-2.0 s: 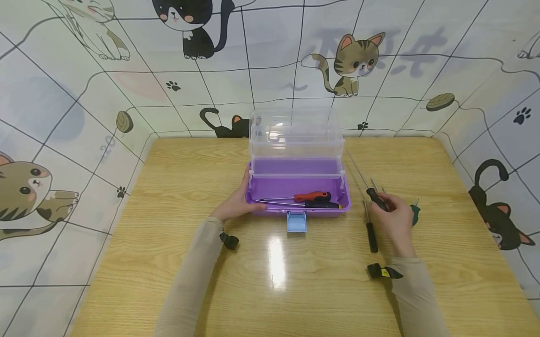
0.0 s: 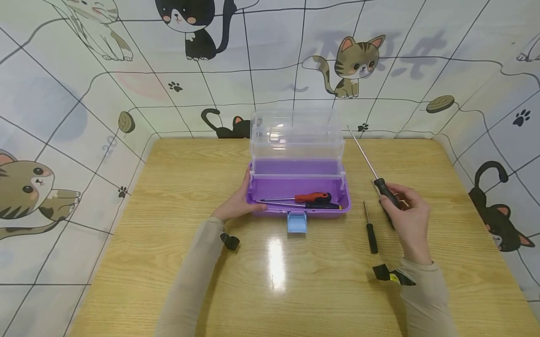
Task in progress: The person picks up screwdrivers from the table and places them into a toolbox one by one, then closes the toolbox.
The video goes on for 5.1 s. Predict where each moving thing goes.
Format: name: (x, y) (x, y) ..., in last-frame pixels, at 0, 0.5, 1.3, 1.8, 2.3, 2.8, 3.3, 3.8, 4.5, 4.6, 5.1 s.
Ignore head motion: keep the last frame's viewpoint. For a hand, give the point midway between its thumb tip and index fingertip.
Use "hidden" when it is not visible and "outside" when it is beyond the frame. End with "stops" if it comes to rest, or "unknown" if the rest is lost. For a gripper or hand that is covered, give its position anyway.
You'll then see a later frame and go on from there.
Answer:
long screwdriver with black and yellow handle: (380, 183) (371, 185) (353, 189) (343, 195) (335, 202) (329, 202) (325, 200) (312, 201) (307, 193) (308, 193) (308, 200)
right hand: (388, 191) (380, 193) (363, 195) (354, 202) (347, 209) (341, 208) (335, 203) (323, 199) (320, 191) stops

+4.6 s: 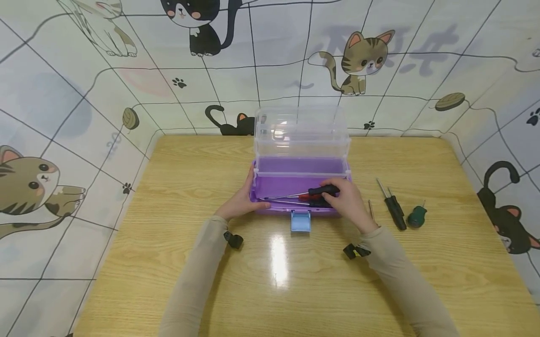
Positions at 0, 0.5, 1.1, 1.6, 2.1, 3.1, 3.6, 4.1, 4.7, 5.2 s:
small black screwdriver: (371, 210) (371, 210) (371, 210) (371, 210) (371, 210) (371, 210) (371, 210) (371, 210) (374, 227) (371, 220)
red-handled screwdriver: (304, 198) (303, 193) (299, 182) stops
right hand: (325, 190) (327, 191) (346, 191) (355, 191) (368, 193) (380, 202) (378, 217) (380, 226) (377, 228) (377, 221)

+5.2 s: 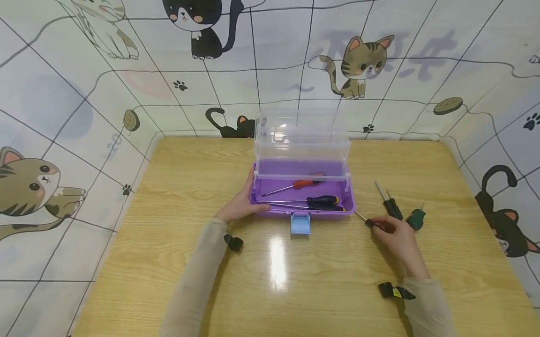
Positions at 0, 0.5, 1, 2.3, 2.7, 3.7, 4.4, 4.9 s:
small black screwdriver: (370, 223) (374, 217) (373, 216) (387, 196) (386, 191) (378, 179) (356, 176) (346, 174)
right hand: (376, 224) (381, 217) (379, 217) (396, 197) (395, 192) (388, 179) (366, 175) (355, 173)

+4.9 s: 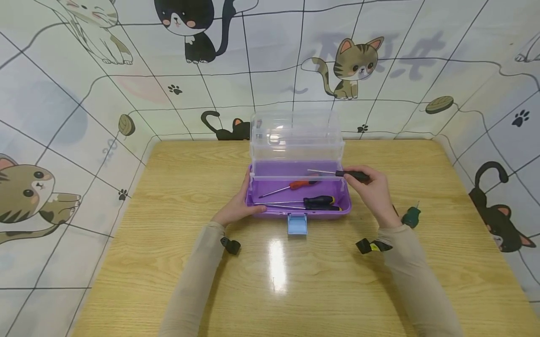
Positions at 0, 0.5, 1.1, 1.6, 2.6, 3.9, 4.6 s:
small black screwdriver: (340, 173) (333, 170) (326, 168) (313, 164) (308, 172) stops
right hand: (349, 172) (341, 168) (333, 166) (321, 162) (324, 167) (363, 177) (378, 190)

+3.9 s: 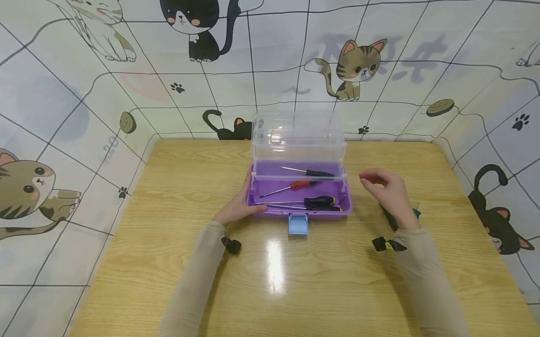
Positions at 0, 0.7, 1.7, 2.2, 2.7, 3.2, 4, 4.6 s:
medium black screwdriver: (389, 216) (389, 216) (389, 216) (383, 205) (381, 204) (379, 202) (380, 197) (380, 193)
right hand: (365, 177) (379, 191) (392, 203) (388, 209) (385, 207) (383, 205) (386, 202) (385, 198)

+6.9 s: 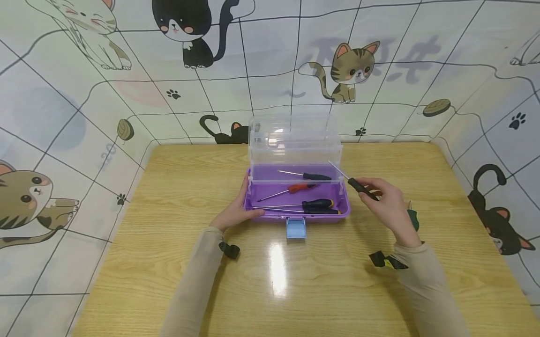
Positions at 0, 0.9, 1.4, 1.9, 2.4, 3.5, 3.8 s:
medium black screwdriver: (353, 183) (344, 182) (337, 179) (333, 175) (325, 170) (313, 167) (309, 167)
right hand: (362, 186) (355, 185) (348, 183) (343, 178) (335, 172) (322, 168) (318, 168)

